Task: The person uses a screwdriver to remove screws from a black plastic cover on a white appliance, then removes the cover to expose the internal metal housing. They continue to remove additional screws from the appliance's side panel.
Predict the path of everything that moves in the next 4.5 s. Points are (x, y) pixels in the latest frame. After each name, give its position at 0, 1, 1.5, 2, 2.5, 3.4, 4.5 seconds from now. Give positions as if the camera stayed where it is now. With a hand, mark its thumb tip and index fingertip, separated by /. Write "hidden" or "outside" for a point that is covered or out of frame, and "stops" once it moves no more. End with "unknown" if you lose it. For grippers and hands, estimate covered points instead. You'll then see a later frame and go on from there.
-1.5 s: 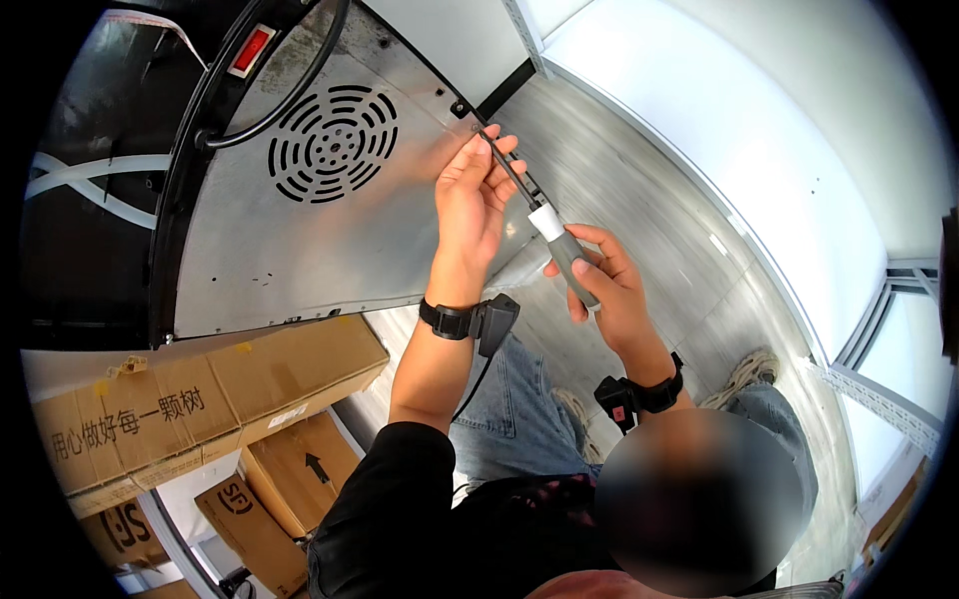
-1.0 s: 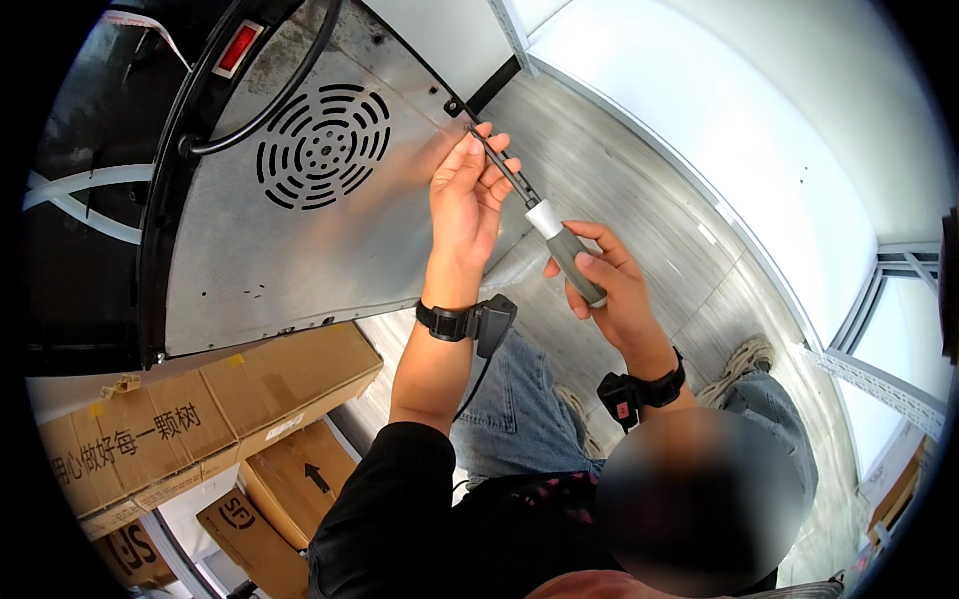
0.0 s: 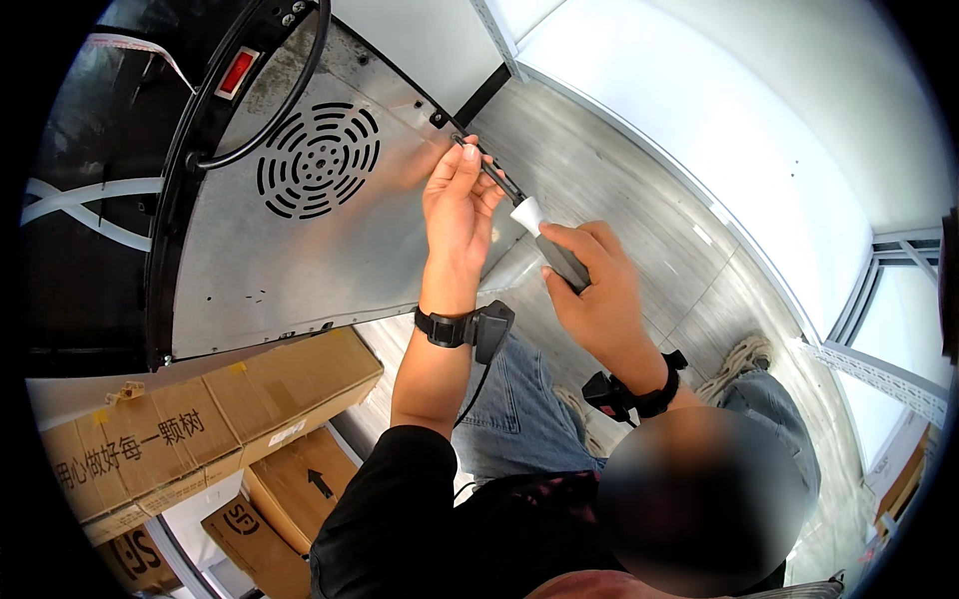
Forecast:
gray-handled screwdriver: (529, 216) (535, 212) (528, 220) (537, 214) (541, 214) (719, 241) (768, 248)
small metal screw: (457, 139) (462, 132) (462, 133) (468, 132) (466, 134) (711, 165) (785, 189)
left hand: (464, 150)/(476, 141) (470, 141)/(481, 133) (470, 145)/(480, 135) (470, 147)/(478, 133) (451, 141)/(479, 132) (691, 152)/(695, 154) (767, 189)/(768, 183)
right hand: (552, 270)/(555, 226) (568, 262)/(562, 230) (561, 265)/(553, 233) (584, 246)/(559, 230) (560, 267)/(567, 229) (727, 273)/(727, 257) (765, 265)/(764, 262)

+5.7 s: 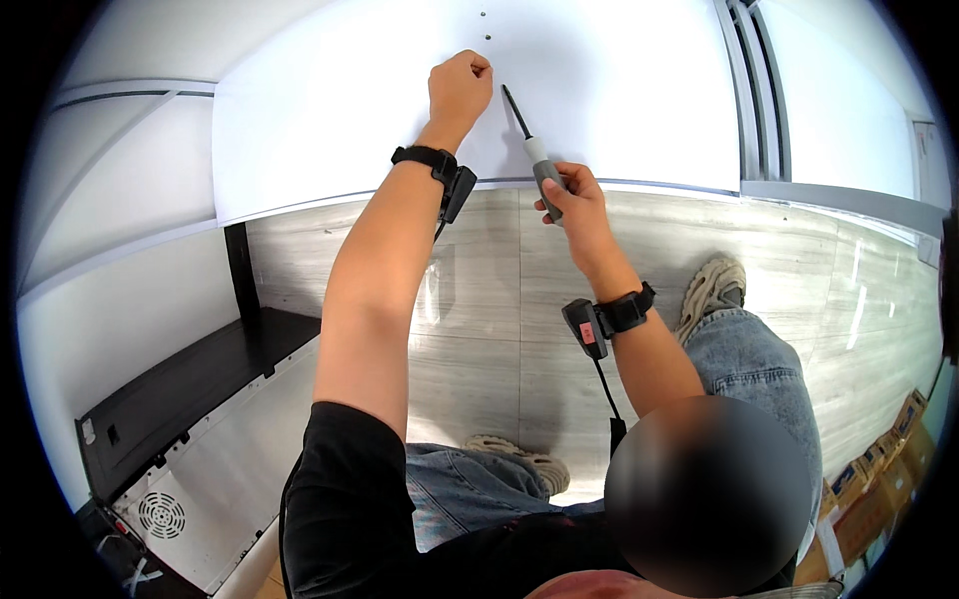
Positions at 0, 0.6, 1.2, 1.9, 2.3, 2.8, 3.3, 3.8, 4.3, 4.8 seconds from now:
gray-handled screwdriver: (536, 150) (538, 148) (331, 352) (255, 427) (253, 430) (259, 426) (265, 412) stops
left hand: (484, 68)/(486, 68) (482, 71)/(486, 58) (266, 333)/(277, 313) (206, 413)/(206, 392) (207, 415)/(205, 395) (208, 404)/(209, 386) (210, 397)/(211, 382) stops
right hand: (546, 179)/(550, 170) (548, 177)/(551, 168) (359, 367)/(354, 346) (278, 444)/(272, 423) (274, 448)/(269, 427) (285, 448)/(276, 416) (300, 430)/(281, 397) (291, 430)/(280, 400) stops

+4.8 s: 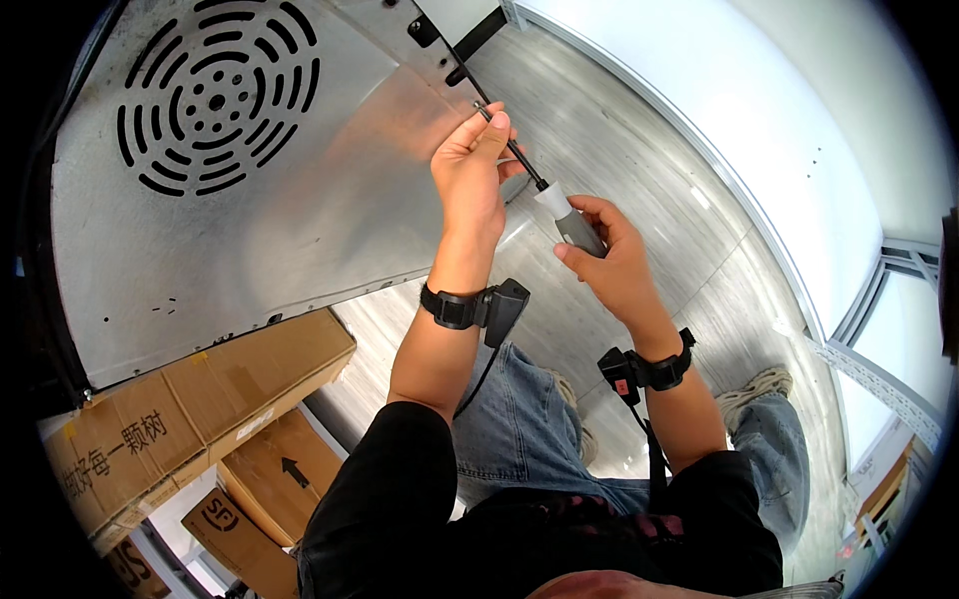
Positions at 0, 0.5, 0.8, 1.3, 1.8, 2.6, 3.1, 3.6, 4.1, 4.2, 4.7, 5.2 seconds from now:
gray-handled screwdriver: (553, 201) (557, 197) (558, 202) (717, 244) (779, 265) (775, 261) (664, 212) (573, 207) (562, 197) stops
small metal screw: (477, 103) (479, 104) (476, 105) (722, 155) (803, 181) (807, 202) stops
left hand: (498, 117)/(502, 107) (476, 116)/(500, 105) (480, 115)/(503, 109) (700, 146)/(705, 152) (790, 176)/(787, 176) (778, 173)/(776, 172) (636, 142)/(649, 147) (527, 144)/(541, 137) (514, 141)/(531, 136) (511, 140)/(529, 134) (522, 139)/(527, 139) (528, 141)/(532, 143)
right hand: (564, 238)/(571, 204) (563, 245)/(573, 206) (565, 249)/(576, 211) (713, 274)/(712, 257) (775, 284)/(773, 275) (772, 278)/(770, 271) (673, 235)/(667, 221) (598, 227)/(587, 216) (590, 216)/(576, 208) (583, 216)/(574, 207) (571, 225)/(569, 211) (568, 234)/(577, 209)

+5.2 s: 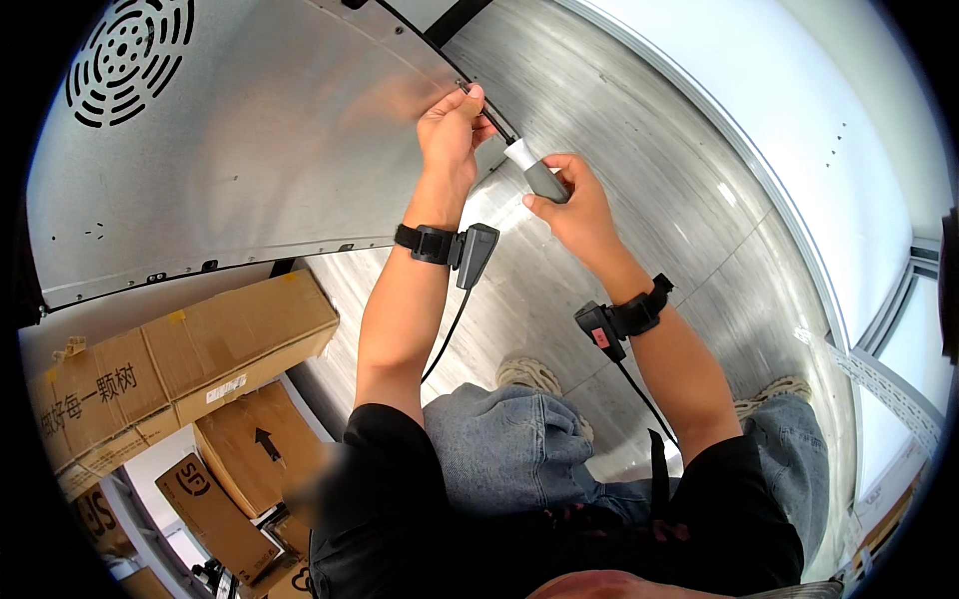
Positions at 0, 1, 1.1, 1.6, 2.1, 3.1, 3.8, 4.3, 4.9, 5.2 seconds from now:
gray-handled screwdriver: (520, 153) (518, 158) (518, 158) (513, 164) (646, 180) (795, 252) (659, 192) (544, 171) stops
small metal screw: (458, 82) (459, 82) (459, 82) (458, 84) (635, 92) (837, 166) (841, 189) stops
left hand: (477, 90)/(484, 92) (473, 93)/(481, 91) (472, 92)/(480, 90) (454, 89)/(474, 87) (609, 82)/(620, 87) (812, 150)/(810, 146) (627, 95)/(643, 102) (497, 110)/(510, 104) (501, 111)/(513, 106) (508, 111)/(514, 107)
right hand: (531, 194)/(544, 164) (532, 199)/(536, 180) (542, 190)/(535, 181) (532, 208)/(536, 183) (667, 217)/(654, 201) (793, 285)/(790, 266) (677, 227)/(664, 208) (570, 202)/(563, 191) (573, 195)/(563, 187) (560, 202)/(568, 182)

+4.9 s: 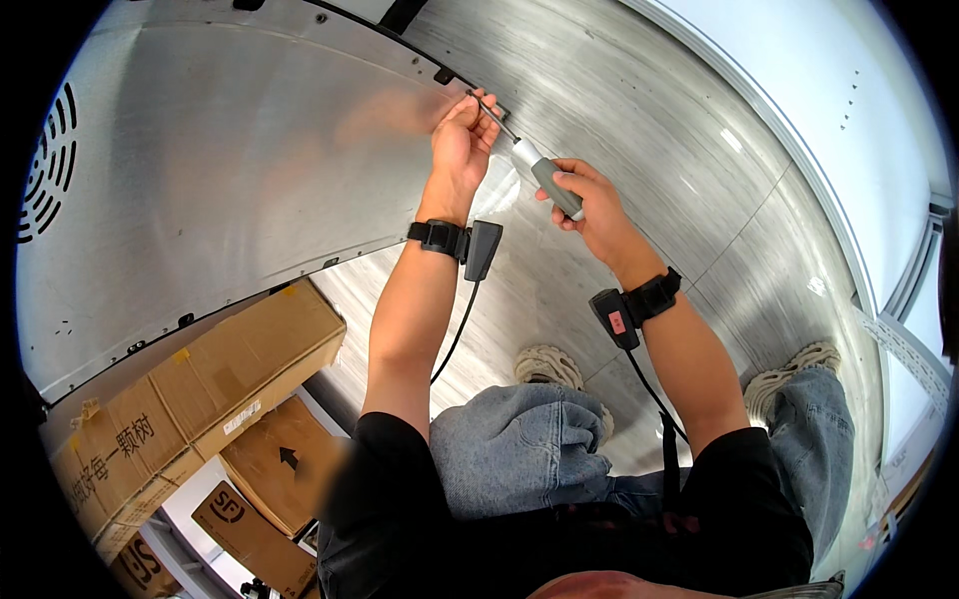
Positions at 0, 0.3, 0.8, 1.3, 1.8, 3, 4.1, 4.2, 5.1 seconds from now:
right hand: (558, 175)/(547, 168) (547, 184)/(552, 162) (542, 179)/(538, 171) (532, 187)/(541, 172) (533, 192)/(540, 173) stops

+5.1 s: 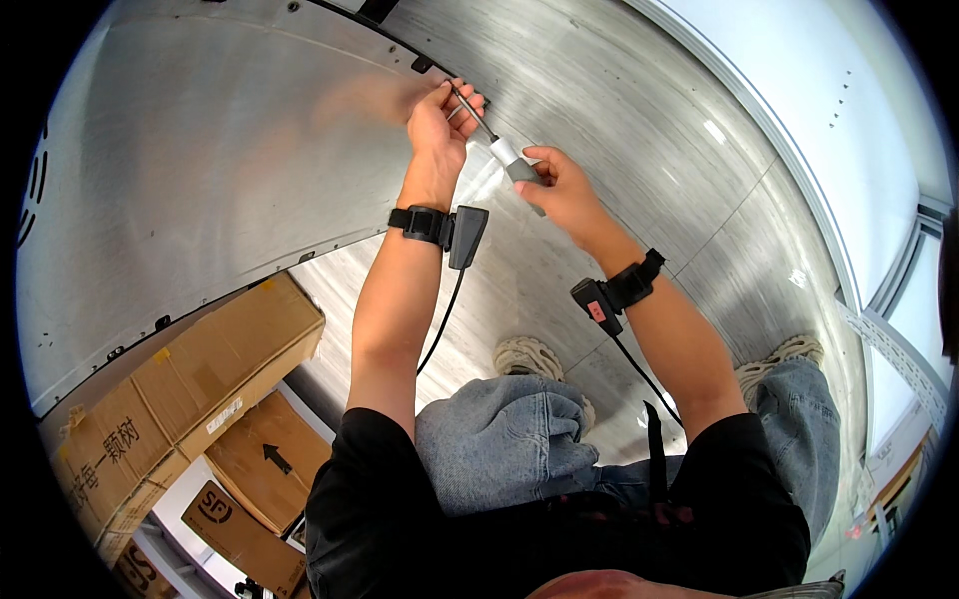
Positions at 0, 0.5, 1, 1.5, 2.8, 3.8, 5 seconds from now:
gray-handled screwdriver: (503, 151) (506, 149) (507, 148) (514, 141) (517, 148) (719, 193) (758, 216)
small metal screw: (447, 81) (447, 82) (446, 83) (448, 81) (458, 85) (714, 97) (815, 126)
left hand: (445, 85)/(460, 82) (442, 88)/(460, 81) (440, 89)/(459, 82) (447, 88)/(462, 82) (456, 84)/(470, 84) (705, 88)/(710, 92) (780, 113)/(780, 102)
right hand: (516, 185)/(522, 157) (522, 172)/(524, 156) (527, 169)/(521, 159) (526, 178)/(537, 146) (523, 188)/(537, 161) (708, 224)/(719, 213) (735, 234)/(741, 230)

